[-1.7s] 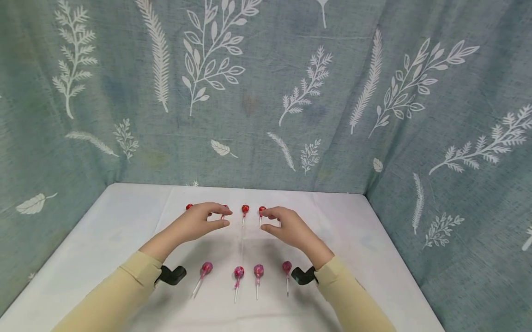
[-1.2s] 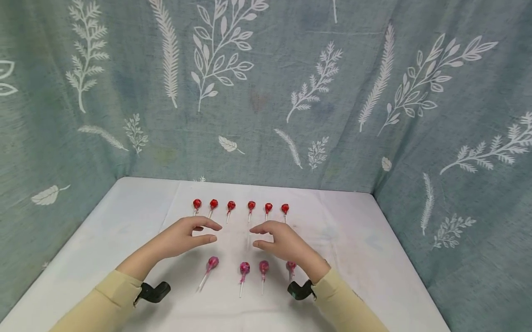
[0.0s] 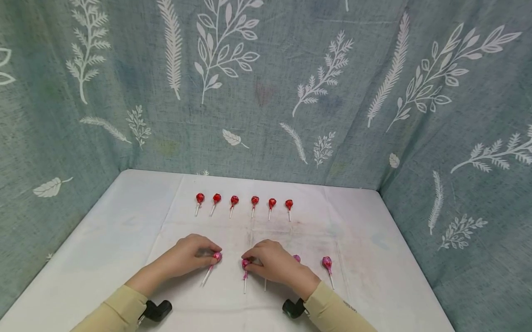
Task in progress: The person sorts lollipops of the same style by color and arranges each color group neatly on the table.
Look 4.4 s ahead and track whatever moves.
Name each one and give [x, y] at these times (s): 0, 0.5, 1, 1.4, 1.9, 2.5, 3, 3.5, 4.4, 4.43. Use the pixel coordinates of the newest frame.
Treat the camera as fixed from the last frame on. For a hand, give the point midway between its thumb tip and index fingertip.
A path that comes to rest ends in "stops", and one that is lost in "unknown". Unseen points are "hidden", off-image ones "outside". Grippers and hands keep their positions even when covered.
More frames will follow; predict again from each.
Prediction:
pink lollipop: [214, 261] [215, 261] [209, 254] [199, 238] [189, 226] stops
pink lollipop: [246, 267] [245, 268] [246, 268] [245, 268] [246, 268] [245, 268] [239, 260] [224, 244] [207, 229] [207, 229]
left hand: [209, 255] [209, 257] [205, 248] [195, 232] [185, 221] stops
right hand: [234, 264] [234, 264] [234, 264] [234, 263] [233, 264] [233, 264] [228, 257] [214, 242] [196, 224] [196, 224]

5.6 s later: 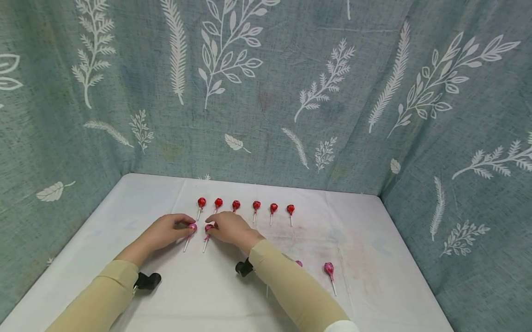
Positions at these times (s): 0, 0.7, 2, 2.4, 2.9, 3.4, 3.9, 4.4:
pink lollipop: [269, 271] [269, 271] [269, 271] [270, 270] [270, 270] [258, 255] [239, 239] [230, 231]
left hand: [187, 226] [220, 228] [264, 261] [264, 264] [264, 266] [253, 251] [234, 234] [226, 226]
right hand: [198, 227] [246, 231] [286, 261] [285, 265] stops

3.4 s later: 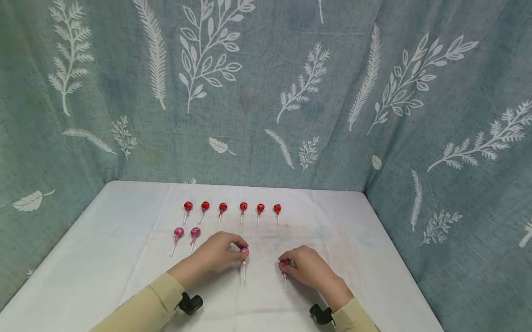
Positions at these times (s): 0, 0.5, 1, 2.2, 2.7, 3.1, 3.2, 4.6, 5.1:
pink lollipop: [244, 255] [225, 240] [216, 233] stops
pink lollipop: [283, 269] [283, 269] [282, 268] [271, 255] [257, 242] [245, 236] [242, 235] [236, 232] [236, 232]
left hand: [238, 252] [219, 236] [211, 228] stops
right hand: [270, 264] [269, 264] [269, 265] [258, 251] [244, 238] [233, 231] [229, 230] [227, 225] [259, 234]

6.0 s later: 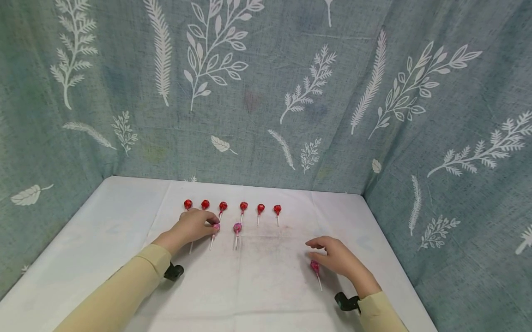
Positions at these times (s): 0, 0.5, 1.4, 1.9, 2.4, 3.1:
pink lollipop: [316, 269] [316, 269] [315, 266] [304, 252] [287, 240] [264, 233]
right hand: [297, 249] [302, 257] [301, 260] [292, 247] [276, 235] [253, 230]

